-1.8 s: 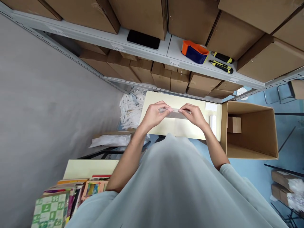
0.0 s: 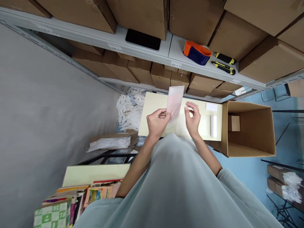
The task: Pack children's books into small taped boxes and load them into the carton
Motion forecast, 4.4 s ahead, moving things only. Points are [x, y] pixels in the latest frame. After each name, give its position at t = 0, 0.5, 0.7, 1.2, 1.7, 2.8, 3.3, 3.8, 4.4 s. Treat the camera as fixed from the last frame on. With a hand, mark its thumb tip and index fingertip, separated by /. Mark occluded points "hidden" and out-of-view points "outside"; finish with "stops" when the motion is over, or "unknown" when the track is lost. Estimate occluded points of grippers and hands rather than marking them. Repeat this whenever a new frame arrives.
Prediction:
pink book in foam wrap: [175, 104] [178, 101] [176, 110] [175, 112] [174, 115] [175, 116] [174, 117] [164, 117] [152, 106]
left hand: [172, 111]/[170, 112] [178, 120]/[179, 115] [170, 113]/[164, 107] [167, 114]/[165, 114] [176, 116]/[174, 116] [172, 116]/[168, 115] [167, 116]/[168, 118] [159, 117]/[153, 116] [149, 107]/[149, 105]
right hand: [183, 107]/[183, 106] [179, 113]/[180, 111] [183, 111]/[184, 111] [183, 112]/[183, 110] [180, 112]/[182, 110] [183, 114]/[183, 117] [183, 117]/[181, 117] [168, 114]/[172, 116] [155, 107]/[155, 106]

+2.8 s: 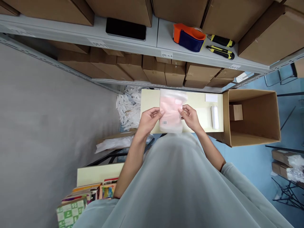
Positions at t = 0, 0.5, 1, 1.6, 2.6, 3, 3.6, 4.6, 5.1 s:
pink book in foam wrap: [171, 112] [170, 113] [161, 114] [150, 103] stops
left hand: [167, 112]/[163, 111] [163, 112]/[163, 114] [156, 114]/[150, 113] [146, 105]/[146, 102] [119, 161]/[124, 155] outside outside outside outside
right hand: [178, 109]/[180, 111] [179, 112]/[177, 112] [165, 110]/[169, 112] [152, 103]/[152, 102] [139, 140]/[140, 137] [123, 212]/[126, 200] outside outside outside

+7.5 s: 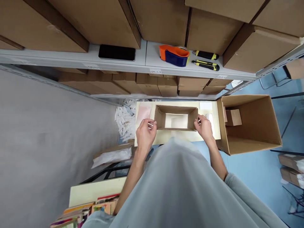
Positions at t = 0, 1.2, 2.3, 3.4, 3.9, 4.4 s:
orange and blue tape dispenser: [174, 56] [174, 56] [174, 56] [174, 56] [171, 53] [167, 86]
left hand: [156, 123]/[155, 123] [164, 117]/[165, 111] [164, 115]/[161, 115] [162, 109]/[160, 110] [168, 71]/[170, 69] [162, 109]/[162, 107]
right hand: [195, 120]/[193, 119] [191, 119]/[191, 111] [188, 113]/[190, 115] [186, 105]/[188, 106] [174, 62]/[175, 53] [170, 94]/[172, 89]

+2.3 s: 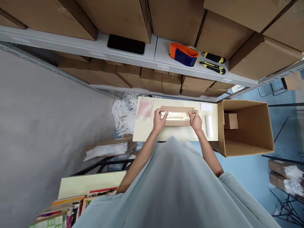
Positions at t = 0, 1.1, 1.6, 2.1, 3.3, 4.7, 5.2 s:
orange and blue tape dispenser: [184, 54] [184, 54] [181, 53] [175, 84] [167, 123] [176, 131] [179, 115]
left hand: [166, 113]/[163, 112] [165, 107]/[163, 107] [178, 69]/[180, 68] [167, 106]/[167, 104] [152, 118]/[153, 112] [160, 123]/[160, 125] [153, 115]/[153, 116]
right hand: [190, 113]/[191, 115] [189, 105]/[191, 106] [183, 62]/[185, 53] [177, 92]/[179, 87] [164, 131]/[168, 123] [181, 133]/[185, 134] [179, 116]/[189, 118]

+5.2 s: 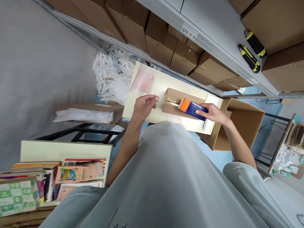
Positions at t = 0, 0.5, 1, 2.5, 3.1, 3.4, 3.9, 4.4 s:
small cardboard box with white label: [181, 104] [181, 104] [181, 104] [197, 103] [186, 100] stops
orange and blue tape dispenser: [193, 109] [190, 107] [190, 108] [218, 113] [209, 107] [223, 109] [215, 108] [206, 108]
left hand: [160, 98]/[158, 99] [161, 98]/[160, 99] [168, 97]/[164, 98] [191, 113]/[194, 91] [176, 109]/[178, 86] [179, 109]/[178, 87] [175, 109]/[176, 86] [178, 110]/[178, 86]
right hand: [194, 112]/[201, 115] [191, 109]/[194, 112] [191, 109]/[196, 112] [219, 115]/[222, 118] [208, 109]/[212, 111] [223, 111]/[226, 113] [215, 110]/[217, 111] [206, 110]/[208, 111]

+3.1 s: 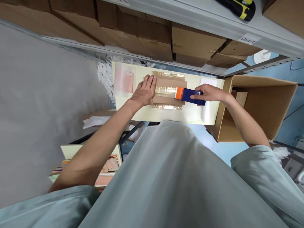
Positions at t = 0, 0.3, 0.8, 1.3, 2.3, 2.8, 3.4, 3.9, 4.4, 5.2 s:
small cardboard box with white label: [168, 91] [169, 90] [168, 90] [169, 90] [163, 94] [163, 94] [165, 91] [166, 94] [163, 87] [161, 100]
orange and blue tape dispenser: [190, 96] [208, 95] [206, 94] [195, 96] outside outside stops
left hand: [159, 104]/[154, 77] [162, 103]/[155, 77] [159, 103]/[153, 77] [163, 104]/[155, 76] [184, 54]/outside [143, 86]/[132, 77] [164, 89]/[143, 82] unknown
right hand: [187, 98]/[197, 100] [206, 98]/[216, 100] [204, 97]/[210, 97] [195, 99]/[199, 99] outside [183, 58]/[187, 41] [176, 89]/[188, 85] [184, 91]/[182, 95] [183, 108]/[184, 99] [188, 103]/[184, 98]

